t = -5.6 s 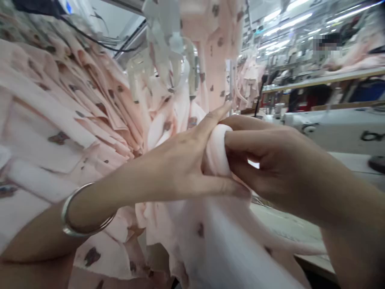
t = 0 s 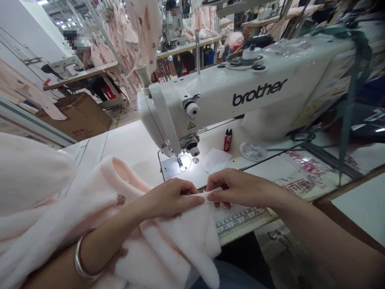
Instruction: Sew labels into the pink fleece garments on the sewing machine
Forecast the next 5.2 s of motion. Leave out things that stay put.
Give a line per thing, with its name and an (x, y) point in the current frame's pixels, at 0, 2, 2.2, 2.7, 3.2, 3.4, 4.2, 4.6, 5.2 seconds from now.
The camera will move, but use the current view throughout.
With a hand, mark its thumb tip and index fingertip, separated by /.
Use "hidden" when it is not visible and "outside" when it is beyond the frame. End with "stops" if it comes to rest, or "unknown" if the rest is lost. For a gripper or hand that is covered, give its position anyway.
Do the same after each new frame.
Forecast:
pink fleece garment: (99, 205) (95, 196) (92, 196) (87, 198) (87, 191) (88, 190) (72, 201) outside hidden
left hand: (204, 197)/(193, 207) (175, 162)/(176, 164) (174, 161)/(174, 160) (175, 161)/(176, 160) (175, 161)/(174, 160) (175, 161)/(174, 159) (165, 157)/(168, 159) (142, 175)/(141, 182) (141, 257)/(163, 250)

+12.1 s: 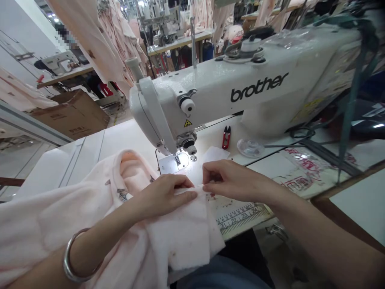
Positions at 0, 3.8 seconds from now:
pink fleece garment: (117, 225) (99, 207)
right hand: (207, 187)/(210, 189) (183, 184)/(175, 181)

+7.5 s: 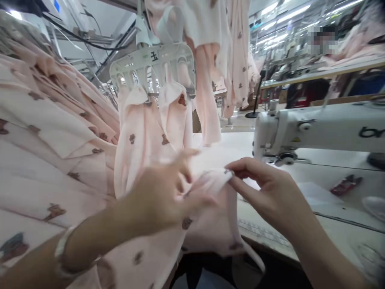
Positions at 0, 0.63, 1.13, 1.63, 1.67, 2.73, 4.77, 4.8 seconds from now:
pink fleece garment: (162, 205) (173, 187) (196, 178) (213, 175) (214, 176) (224, 175) hidden hidden
left hand: (184, 166)/(183, 146) (217, 114)/(225, 114) (229, 141)/(229, 144) unknown
right hand: (233, 175)/(228, 175) (232, 230)/(223, 216) (288, 212)/(288, 213) (304, 236)/(294, 224) (304, 236)/(294, 224) (302, 201)/(305, 203) unknown

